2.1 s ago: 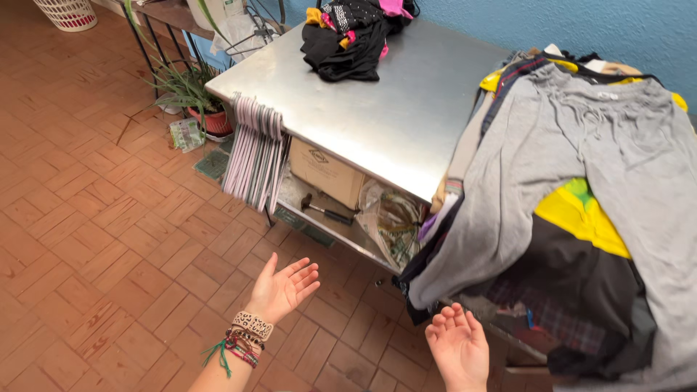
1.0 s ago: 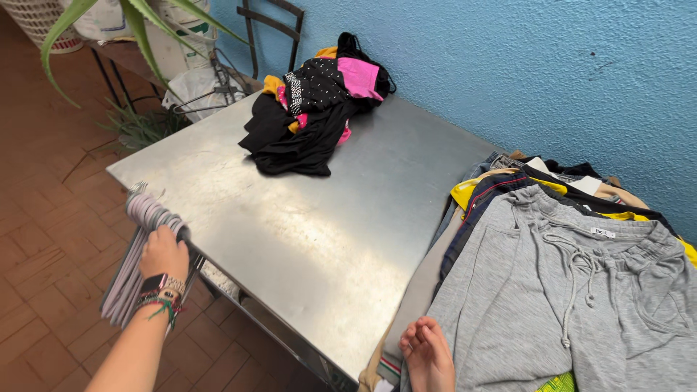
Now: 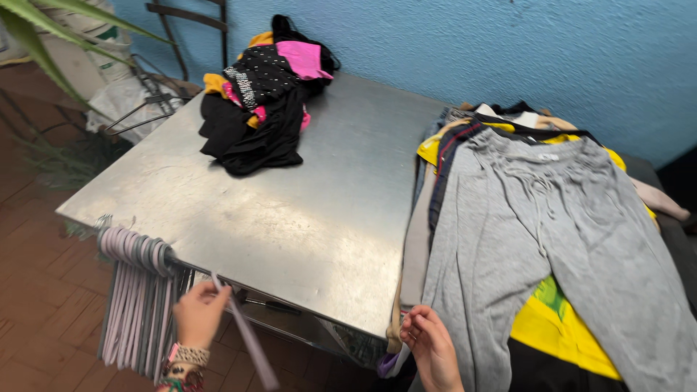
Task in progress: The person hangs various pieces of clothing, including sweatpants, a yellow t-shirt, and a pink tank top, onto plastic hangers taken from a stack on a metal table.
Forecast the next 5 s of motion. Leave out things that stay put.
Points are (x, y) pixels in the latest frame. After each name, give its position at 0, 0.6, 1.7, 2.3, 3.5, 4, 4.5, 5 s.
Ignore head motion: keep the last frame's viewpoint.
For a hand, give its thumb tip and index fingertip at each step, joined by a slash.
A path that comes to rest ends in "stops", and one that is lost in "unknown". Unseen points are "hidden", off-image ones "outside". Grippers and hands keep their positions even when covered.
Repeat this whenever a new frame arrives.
light gray sweatpants: (544, 245) (544, 245) (544, 245) (544, 245) (517, 243) (513, 241) (520, 242) (575, 245)
lilac plastic hanger: (242, 327) (375, 369) outside outside (557, 98) (556, 120) (561, 136) (653, 146)
left hand: (227, 290)/(223, 290) (396, 375)/(380, 381) (559, 372)/(553, 365) (517, 261)/(510, 260) (519, 161)/(504, 154) (464, 145)/(470, 136) (480, 143)/(487, 135) (544, 133)/(537, 132)
right hand: (419, 316)/(413, 315) outside/(378, 374) outside outside (582, 78)/(577, 90) (568, 102)/(573, 114) (563, 123)/(571, 131) (669, 123)/(678, 136)

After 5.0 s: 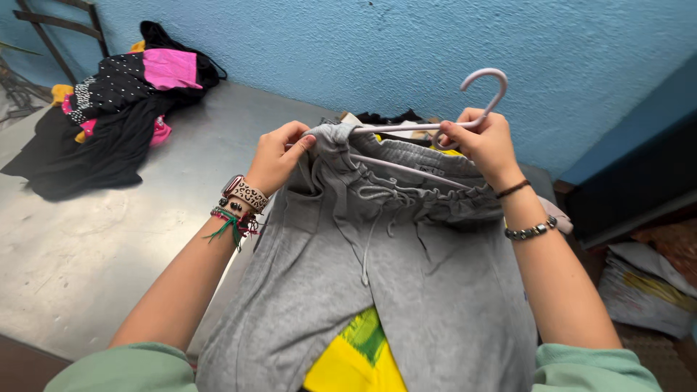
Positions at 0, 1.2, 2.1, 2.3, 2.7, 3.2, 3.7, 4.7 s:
light gray sweatpants: (381, 267) outside outside outside outside outside outside outside
lilac plastic hanger: (425, 150) outside outside outside outside outside outside outside
left hand: (317, 138)/(315, 136) outside outside outside outside outside outside outside
right hand: (434, 124)/(448, 139) outside outside outside outside outside outside outside

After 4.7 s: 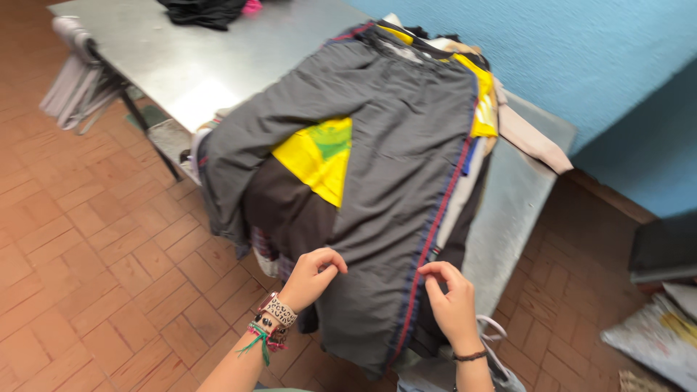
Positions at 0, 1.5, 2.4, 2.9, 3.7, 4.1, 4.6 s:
gray plastic hanger: hidden hidden hidden (71, 68) (107, 90) (125, 111) (195, 177)
left hand: (332, 269)/(344, 274) (75, 158)/(70, 156) (85, 64)/(76, 56) (86, 59)/(76, 50) (107, 61)/(112, 56) (168, 103)/(176, 99) (224, 163)/(233, 160)
right hand: (432, 279)/(421, 276) (176, 120)/(169, 119) (178, 88)/(174, 89) (170, 84)/(167, 85) (168, 116)/(164, 115) (182, 159)/(186, 157) (225, 199)/(221, 200)

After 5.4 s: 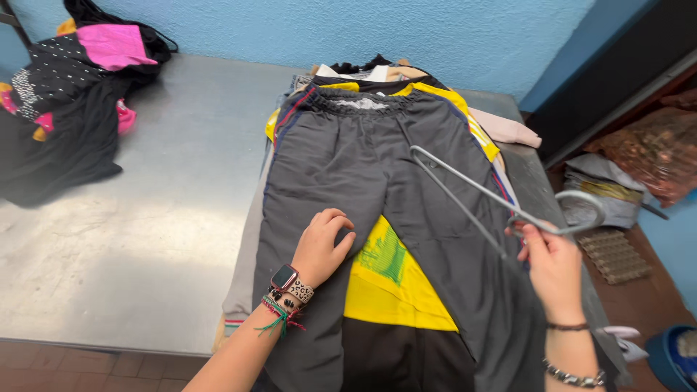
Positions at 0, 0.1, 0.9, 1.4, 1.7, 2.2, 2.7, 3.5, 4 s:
dark gray track pants with red stripes: (381, 201) (381, 201) (382, 192) (375, 196) (376, 190) (373, 186) (375, 186) (404, 198) (473, 279)
gray plastic hanger: (501, 223) (496, 199) (343, 71) (335, 66) (346, 45) (332, 41) (369, 73) (467, 113) (578, 255)
left hand: (352, 234)/(351, 231) (344, 226)/(344, 223) (340, 115)/(335, 105) (328, 109)/(320, 98) (318, 103)/(311, 95) (312, 108)/(306, 99) (300, 112)/(293, 102) (354, 126)/(345, 102) (451, 219)/(435, 203)
right hand: (528, 226)/(514, 238) (516, 199)/(507, 208) (357, 60)/(351, 62) (349, 52)/(343, 59) (365, 31)/(356, 42) (350, 25)/(342, 37) (391, 62)/(386, 76) (498, 99)/(485, 111) (626, 259)/(602, 272)

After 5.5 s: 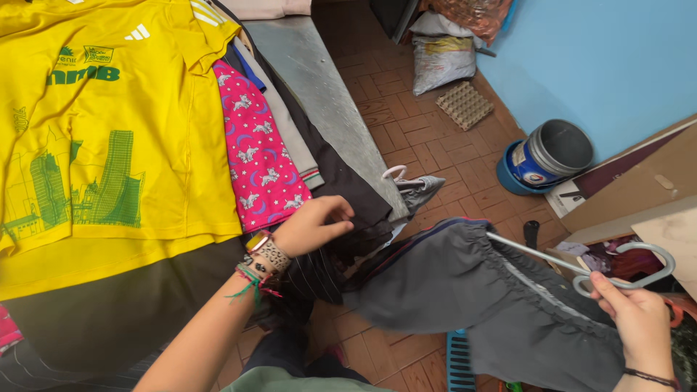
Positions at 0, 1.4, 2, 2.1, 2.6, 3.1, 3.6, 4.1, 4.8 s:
dark gray track pants with red stripes: (490, 310) (436, 157) (417, 160) (416, 161) (413, 180) stops
gray plastic hanger: (566, 272) (410, 143) (380, 166) stops
yellow printed t-shirt: (103, 136) (103, 136) (103, 136) (103, 136) (103, 136) (106, 136) (111, 141) (120, 141) (152, 170)
left hand: (353, 226)/(351, 220) (307, 160)/(309, 159) (307, 163)/(309, 161) (307, 164)/(308, 162) (300, 169)/(301, 163) (184, 232)/(178, 235) (172, 258)/(162, 243) outside outside
right hand: (593, 272)/(590, 293) (415, 145)/(414, 141) (376, 174)/(372, 175) (376, 174)/(371, 174) (380, 134)/(373, 132) (309, 179)/(302, 183) (237, 222)/(221, 217) (228, 226)/(223, 207) (321, 221)/(307, 226)

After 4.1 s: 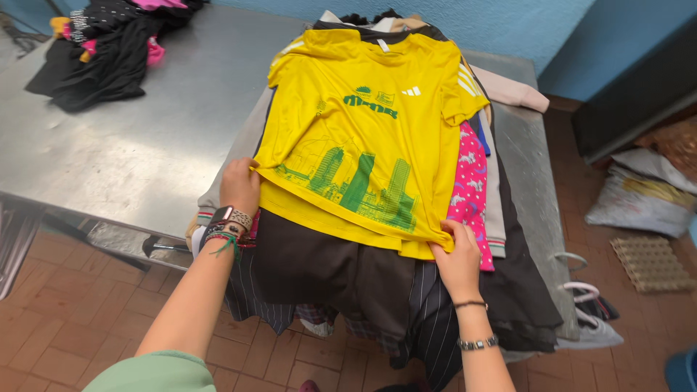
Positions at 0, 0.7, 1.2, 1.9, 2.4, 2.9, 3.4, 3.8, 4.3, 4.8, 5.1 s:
yellow printed t-shirt: (365, 142) (368, 171) (369, 189) (390, 170) stops
lilac plastic hanger: hidden hidden hidden hidden hidden outside outside (26, 251) (43, 189) (171, 148) (280, 155)
left hand: (254, 172)/(255, 164) (231, 230)/(221, 221) (233, 251)/(221, 254) (174, 261)/(172, 260) (53, 247)/(55, 246) outside outside outside/(9, 191) (130, 140)/(138, 133) (237, 102)/(244, 94) (315, 105)/(318, 99)
right hand: (433, 242)/(440, 225) (504, 285)/(489, 282) (485, 270)/(488, 288) (355, 219)/(359, 227) (217, 186)/(215, 188) (186, 175)/(190, 181) (190, 178)/(193, 183) (183, 181)/(188, 187) (215, 212)/(219, 204) (312, 212)/(321, 185) (341, 189)/(355, 168)

